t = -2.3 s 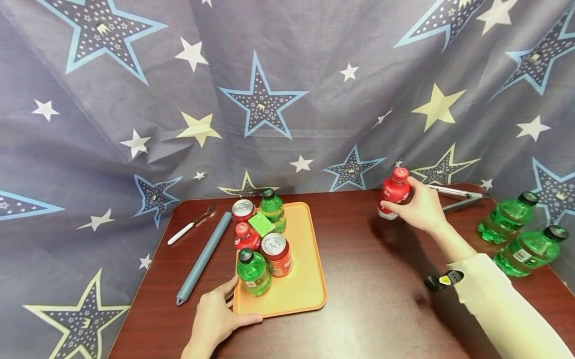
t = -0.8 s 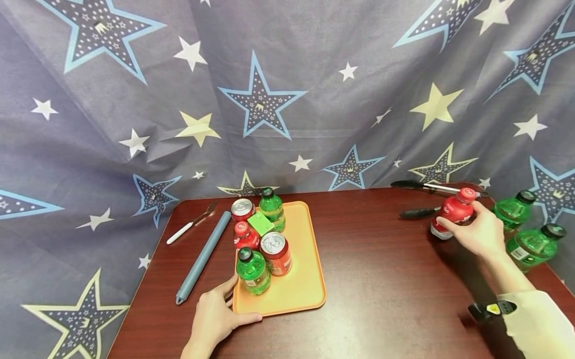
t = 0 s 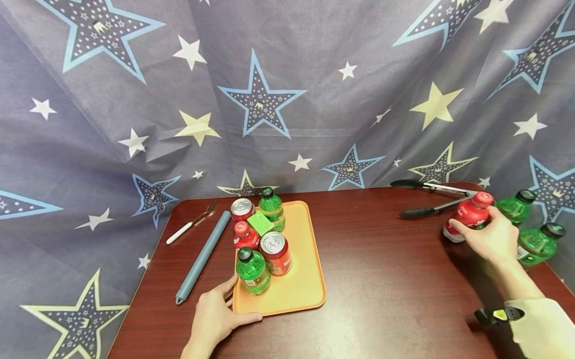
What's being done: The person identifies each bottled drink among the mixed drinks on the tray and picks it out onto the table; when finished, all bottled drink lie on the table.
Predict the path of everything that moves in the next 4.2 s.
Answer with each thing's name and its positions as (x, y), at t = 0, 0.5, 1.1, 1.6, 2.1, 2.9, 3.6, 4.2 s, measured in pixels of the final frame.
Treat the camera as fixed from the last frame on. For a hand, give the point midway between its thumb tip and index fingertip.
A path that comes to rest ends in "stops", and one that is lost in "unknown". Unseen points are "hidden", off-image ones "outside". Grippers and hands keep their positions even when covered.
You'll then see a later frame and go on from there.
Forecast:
right hand: (455, 216) (458, 216) (459, 215) (461, 212) (470, 198) (439, 165) (368, 169) (310, 188)

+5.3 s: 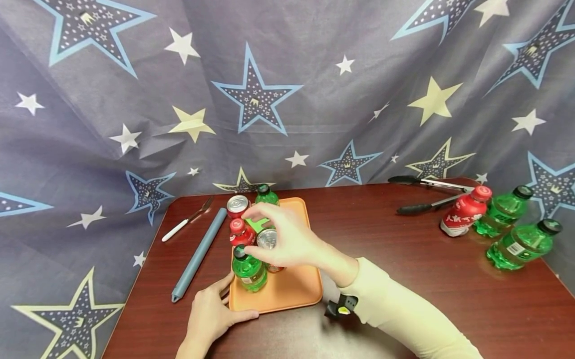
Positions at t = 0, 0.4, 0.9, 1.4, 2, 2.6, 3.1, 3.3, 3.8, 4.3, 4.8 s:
green soda bottle with black cap: (249, 269) (249, 269) (249, 269) (245, 272) (243, 277) (242, 277) (239, 278) (237, 274) (255, 234) (286, 196) (309, 184)
right hand: (239, 234) (234, 248) (232, 255) (232, 266) (232, 275) (231, 275) (229, 273) (226, 270) (243, 235) (276, 198) (299, 183)

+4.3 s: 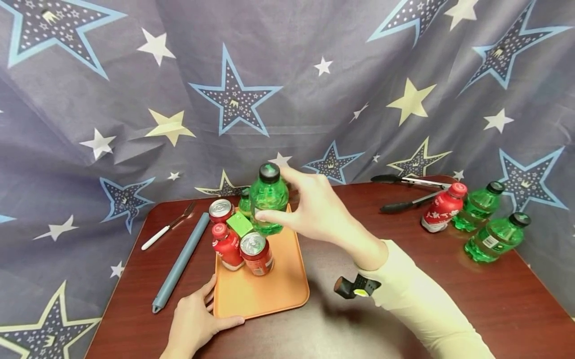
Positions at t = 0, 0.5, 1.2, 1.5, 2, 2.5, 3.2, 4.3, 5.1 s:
green soda bottle with black cap: (269, 198) (291, 185) (325, 180) (334, 180) (348, 182) (370, 184) (392, 192) (404, 206) (406, 211)
right hand: (256, 200) (279, 184) (314, 179) (324, 180) (339, 180) (361, 180) (384, 189) (399, 201) (403, 208)

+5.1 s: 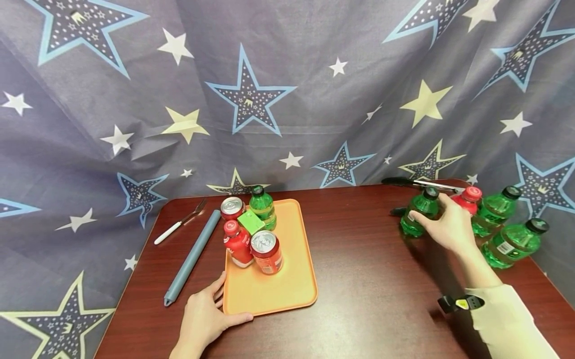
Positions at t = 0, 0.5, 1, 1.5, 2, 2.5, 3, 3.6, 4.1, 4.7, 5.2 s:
right hand: (415, 210) (416, 211) (417, 207) (419, 204) (418, 181) (393, 162) (356, 158) (310, 163) (282, 169) (262, 182) (257, 190)

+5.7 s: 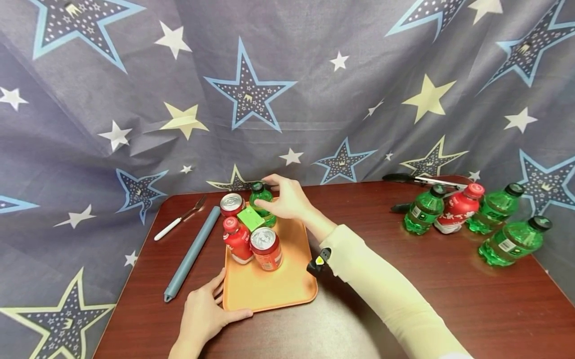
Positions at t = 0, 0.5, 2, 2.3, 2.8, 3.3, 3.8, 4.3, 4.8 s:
green soda bottle with black cap: (262, 204) (262, 204) (278, 192) (292, 186) (313, 183) (327, 181) (343, 185) (362, 191) (383, 194)
right hand: (253, 192) (252, 196) (267, 188) (281, 184) (303, 179) (318, 178) (335, 183) (354, 187) (377, 192)

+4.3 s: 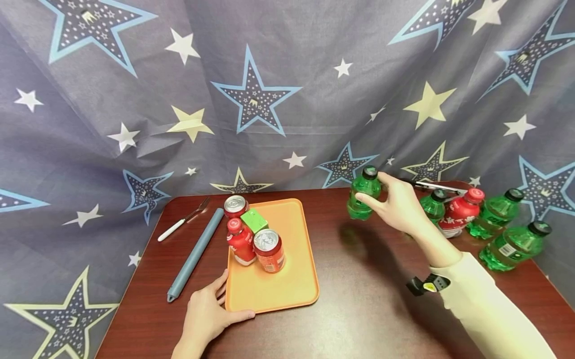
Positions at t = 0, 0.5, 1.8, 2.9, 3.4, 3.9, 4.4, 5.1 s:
green soda bottle with black cap: (364, 193) (385, 197) (433, 214) (474, 230) (481, 243) (481, 247) (479, 249) (477, 251)
right hand: (356, 190) (379, 195) (437, 214) (472, 230) (483, 244) (483, 249) (481, 249) (481, 228)

